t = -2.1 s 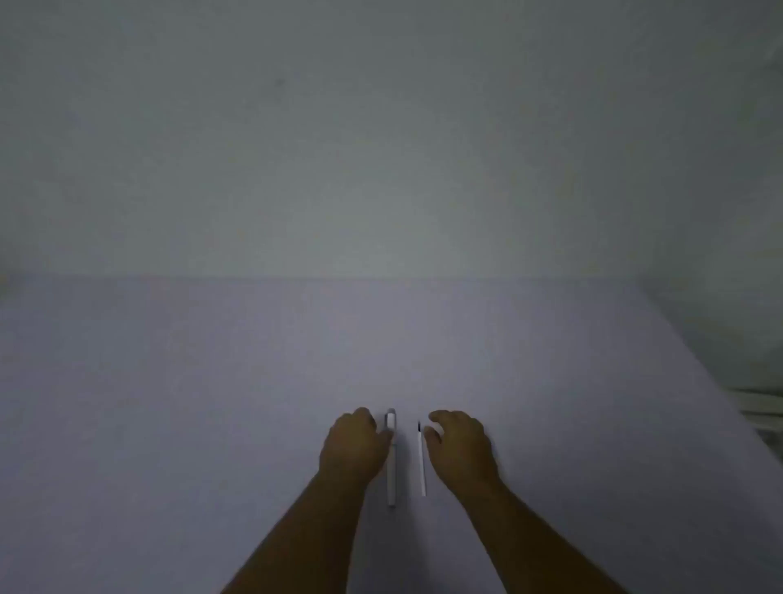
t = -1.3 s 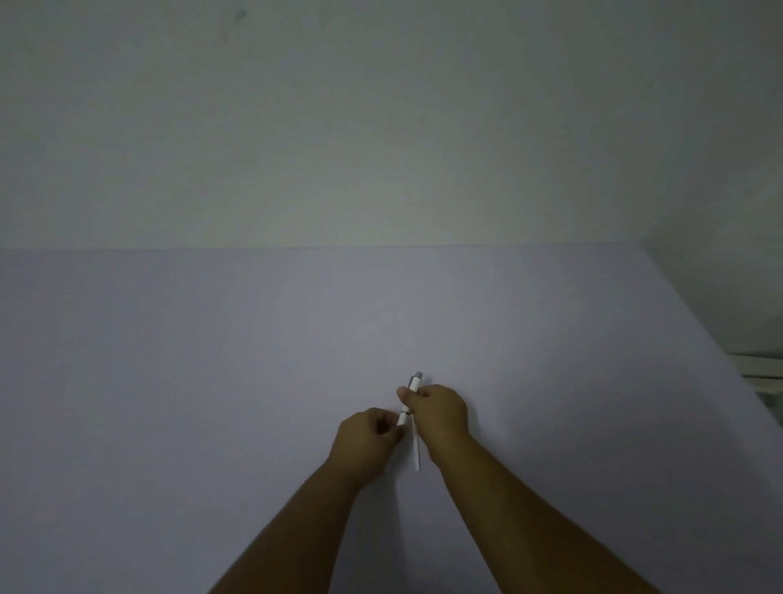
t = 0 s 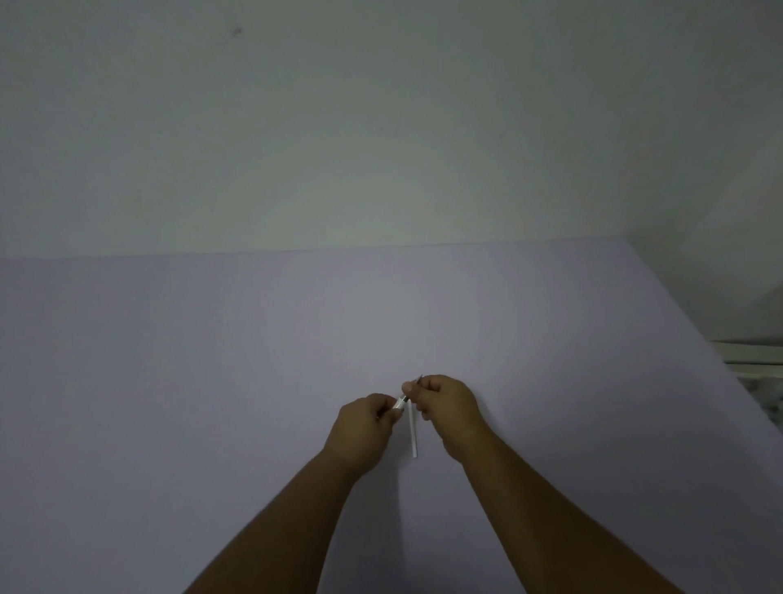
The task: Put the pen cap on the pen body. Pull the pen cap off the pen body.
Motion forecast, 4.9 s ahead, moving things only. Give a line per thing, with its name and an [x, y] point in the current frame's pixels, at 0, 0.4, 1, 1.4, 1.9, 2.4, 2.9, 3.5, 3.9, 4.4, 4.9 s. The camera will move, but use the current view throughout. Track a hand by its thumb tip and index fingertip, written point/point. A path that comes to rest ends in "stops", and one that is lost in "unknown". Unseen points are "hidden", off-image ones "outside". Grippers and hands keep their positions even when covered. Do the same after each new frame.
white pen barrel: [396, 408] [399, 406] [401, 405] [400, 406] [399, 408] [398, 408] [398, 407] [392, 414] [396, 421] stops
metal pen tip section: [407, 396] [412, 394] [415, 391] [414, 393] [415, 392] [412, 395] [410, 396] [456, 365] [452, 416] [450, 426] [450, 426]
clear pen refill with dark ink: hidden hidden hidden hidden hidden hidden hidden [409, 392] [411, 401] [416, 404] [473, 423]
left hand: [395, 404]/[398, 408] [398, 398]/[401, 401] [400, 398]/[400, 398] [400, 399]/[399, 399] [399, 401]/[397, 400] [398, 402]/[397, 402] [397, 402]/[395, 404] [394, 411]/[402, 404] [397, 421]/[405, 414] stops
right hand: [402, 383]/[408, 399] [409, 386]/[406, 390] [411, 388]/[407, 383] [411, 381]/[409, 382] [413, 387]/[408, 381] [413, 382]/[409, 388] [411, 389]/[405, 387] [455, 364]/[461, 359] [450, 420]/[452, 413] [451, 403]/[446, 402] [474, 399]/[473, 412]

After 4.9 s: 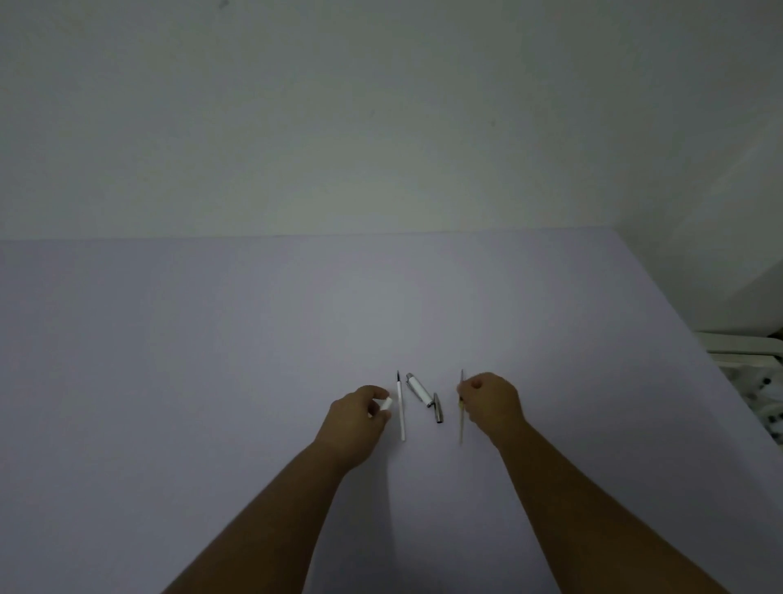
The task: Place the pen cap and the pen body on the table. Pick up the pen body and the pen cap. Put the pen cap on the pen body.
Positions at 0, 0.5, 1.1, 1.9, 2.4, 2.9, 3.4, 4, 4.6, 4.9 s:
white pen barrel: [384, 405] [380, 408] [362, 410] [382, 405] [379, 403] [379, 405] [382, 404] [385, 399] stops
metal pen tip section: [438, 409] [438, 409] hidden hidden [438, 409] [430, 363] [422, 359] [399, 378] stops
white pen refill: [401, 408] [401, 408] [391, 399] [400, 383] [390, 382] [391, 388] [393, 389] hidden hidden hidden
left hand: [386, 405]/[386, 392] [380, 410]/[379, 401] [362, 411]/[357, 402] [384, 408]/[383, 401] [382, 405]/[389, 386] [382, 409]/[390, 393] [386, 409]/[392, 392] [387, 402]/[384, 394] [392, 406]/[385, 398] [395, 405]/[387, 398]
right hand: [463, 384]/[462, 397] [452, 390]/[461, 404] [402, 408]/[404, 408] [415, 357]/[413, 366] [444, 388]/[445, 393] [428, 365]/[424, 366] [419, 358]/[420, 355] [391, 379]/[393, 382] stops

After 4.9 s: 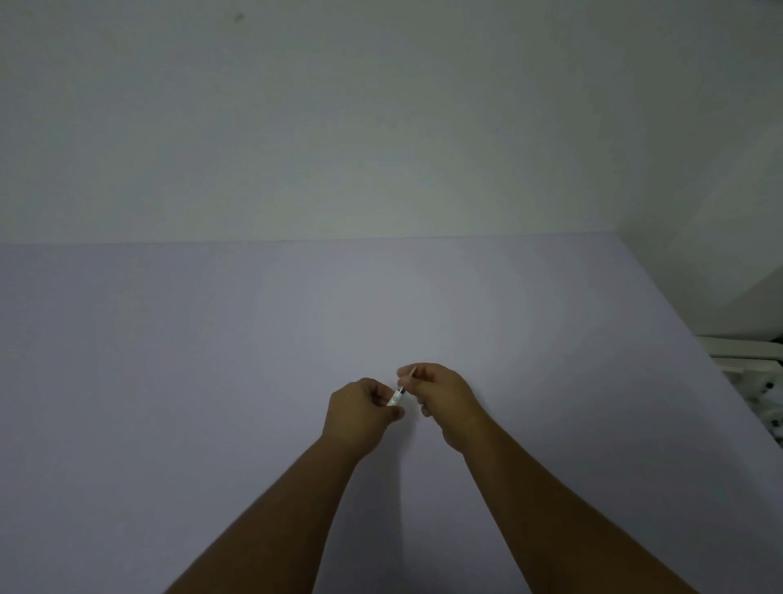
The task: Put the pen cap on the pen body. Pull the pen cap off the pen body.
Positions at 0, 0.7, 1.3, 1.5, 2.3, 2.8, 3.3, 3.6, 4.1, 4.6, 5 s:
white pen barrel: [394, 399] [395, 402] [397, 401] [394, 402] [395, 403] [377, 399] [385, 404] [387, 407] [381, 415] [379, 424] [380, 425]
white pen cap with clip: hidden hidden hidden hidden hidden [421, 384] [405, 350] [399, 369] [387, 374] [382, 382] [381, 384]
metal pen tip section: [407, 381] [409, 386] [409, 386] [408, 386] [392, 379] [384, 375] [393, 379] hidden hidden hidden hidden
clear pen refill with dark ink: [463, 414] [463, 414] [463, 414] [463, 414] [463, 414] [463, 414] [463, 414] [463, 414] [463, 414] [441, 415] [420, 415]
left hand: [402, 406]/[394, 399] [404, 409]/[395, 401] [406, 408]/[397, 401] [403, 408]/[393, 400] [402, 406]/[395, 400] [389, 401]/[383, 395] [401, 406]/[395, 398] [403, 403]/[400, 401] [397, 403]/[388, 398] [390, 413]/[378, 410] [393, 415]/[378, 414]
right hand: [400, 375]/[398, 377] [395, 368]/[407, 384] [396, 368]/[405, 389] [399, 378]/[399, 383] [389, 374]/[403, 389] [417, 382]/[430, 382] [403, 343]/[401, 349] [394, 364]/[394, 370] [445, 358]/[438, 366] [445, 403]/[444, 406] [421, 402]/[421, 404]

